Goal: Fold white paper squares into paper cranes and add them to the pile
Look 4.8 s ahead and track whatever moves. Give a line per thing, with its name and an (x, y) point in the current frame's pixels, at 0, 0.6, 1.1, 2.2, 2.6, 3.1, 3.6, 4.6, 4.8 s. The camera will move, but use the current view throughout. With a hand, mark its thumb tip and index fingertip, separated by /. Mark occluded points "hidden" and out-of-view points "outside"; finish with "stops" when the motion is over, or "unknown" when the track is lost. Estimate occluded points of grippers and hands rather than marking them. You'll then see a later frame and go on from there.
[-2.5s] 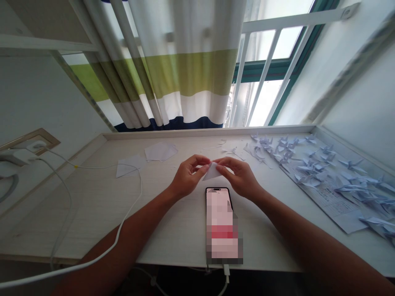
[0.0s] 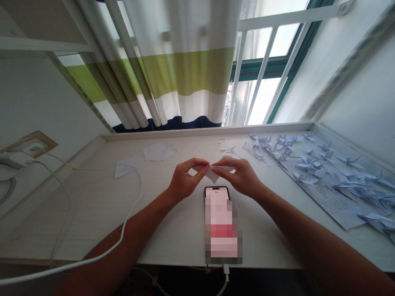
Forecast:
white paper square: (212, 173) (211, 175) (211, 175) (210, 162) (210, 158) (212, 163) (212, 171) stops
left hand: (209, 167)/(209, 163) (210, 168)/(210, 168) (210, 169)/(208, 165) (210, 166)/(209, 154) (210, 165)/(208, 153) (210, 165)/(210, 161) (215, 172)/(213, 169) (213, 168)/(212, 168) (212, 168)/(210, 162)
right hand: (212, 169)/(210, 168) (213, 169)/(210, 172) (214, 169)/(211, 170) (220, 160)/(216, 151) (221, 159)/(219, 152) (216, 166)/(212, 166) (212, 166)/(213, 161) (212, 168)/(210, 166) (211, 168)/(209, 163)

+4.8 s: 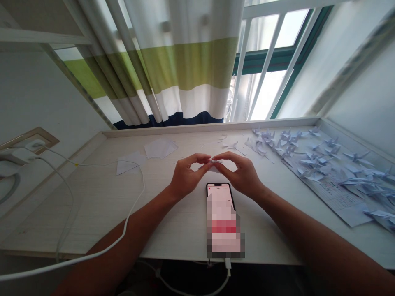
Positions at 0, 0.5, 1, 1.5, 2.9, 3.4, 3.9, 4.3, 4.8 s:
left hand: (214, 165)/(212, 159) (217, 165)/(214, 162) (215, 165)/(213, 163) (215, 164)/(211, 158) (220, 170)/(214, 171) (214, 159)/(214, 161) (213, 159)/(209, 161) (212, 158)/(207, 160) (210, 157)/(206, 157)
right hand: (214, 164)/(211, 159) (215, 163)/(213, 164) (215, 163)/(213, 164) (212, 164)/(214, 166) (213, 166)/(219, 171) (219, 160)/(216, 163) (215, 168)/(208, 160) stops

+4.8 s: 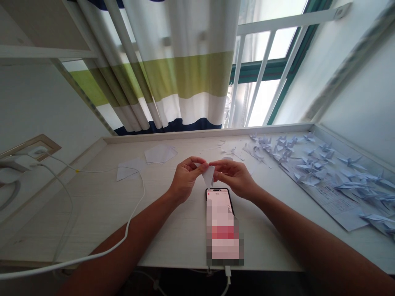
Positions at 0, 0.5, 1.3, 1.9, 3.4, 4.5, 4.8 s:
white paper square: (209, 175) (213, 170) (212, 173) (214, 172) (218, 172) (213, 165) (213, 164)
left hand: (209, 163)/(205, 162) (209, 167)/(209, 165) (213, 176)/(213, 174) (215, 171)/(213, 168) (214, 172)/(216, 172) (211, 165)/(220, 162) (214, 166)/(214, 161)
right hand: (212, 175)/(207, 166) (216, 169)/(211, 163) (215, 171)/(212, 174) (216, 169)/(210, 171) (218, 162)/(214, 175) (212, 168)/(210, 169) (212, 167)/(210, 164)

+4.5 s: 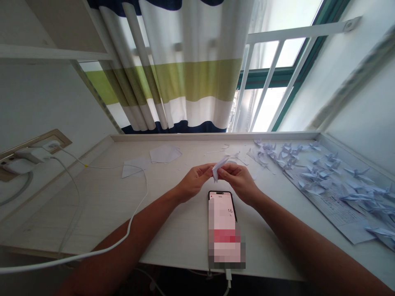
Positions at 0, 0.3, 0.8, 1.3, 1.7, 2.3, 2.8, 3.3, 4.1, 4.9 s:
white paper square: (218, 168) (218, 167) (215, 166) (214, 168) (219, 162) (220, 162) (216, 168) (215, 168) (218, 175) (216, 177)
left hand: (216, 168)/(224, 166) (219, 169)/(219, 164) (214, 164)/(213, 165) (214, 166)/(215, 163) (213, 165)/(212, 166) (216, 169)/(210, 163) (212, 164)/(203, 168) (209, 165)/(211, 163) (218, 171)/(216, 169) (221, 180)/(217, 174)
right hand: (217, 170)/(214, 172) (217, 169)/(215, 167) (222, 163)/(212, 164) (220, 169)/(213, 163) (219, 166)/(217, 158) (225, 163)/(227, 163) (223, 164)/(226, 167) (225, 162)/(222, 166) (218, 172)/(216, 170) (216, 173)/(217, 177)

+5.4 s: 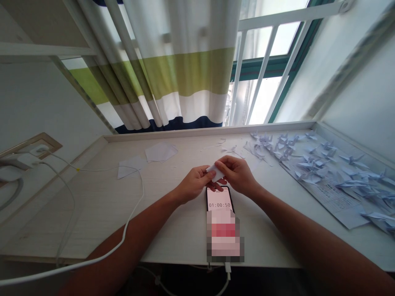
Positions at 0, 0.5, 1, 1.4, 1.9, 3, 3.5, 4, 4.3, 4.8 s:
white paper square: (215, 172) (207, 163) (202, 160) (199, 160) (197, 155) stops
left hand: (221, 170)/(222, 177) (214, 164)/(212, 168) (207, 160)/(208, 170) (206, 162)/(206, 167) (200, 152)/(205, 160) (200, 155)/(205, 160) (202, 156)/(207, 159) stops
right hand: (214, 163)/(216, 168) (207, 156)/(211, 163) (196, 153)/(202, 161) (193, 153)/(198, 158) (197, 155)/(207, 163) (201, 157)/(199, 157) (201, 154)/(204, 158) (200, 154)/(204, 157) (200, 153)/(203, 157) (200, 152)/(204, 148)

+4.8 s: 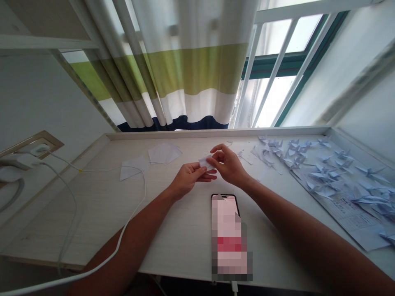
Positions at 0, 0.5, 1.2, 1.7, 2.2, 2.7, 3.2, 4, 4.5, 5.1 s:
white paper square: (206, 163) (204, 161) (201, 159) (203, 160) (204, 161) (208, 167) (211, 171) (212, 171) (209, 169) (208, 168)
left hand: (211, 166)/(213, 167) (210, 164)/(212, 163) (206, 161)/(209, 159) (209, 164)/(211, 161) (209, 164)/(211, 162) (213, 170)/(215, 172) stops
right hand: (207, 159)/(210, 154) (206, 158)/(207, 163) (207, 160)/(207, 156) (208, 157)/(208, 161) (207, 158)/(209, 155) (206, 164)/(200, 159) (209, 164)/(207, 166) (209, 165)/(209, 165) (209, 161)/(206, 163) (207, 164)/(208, 166)

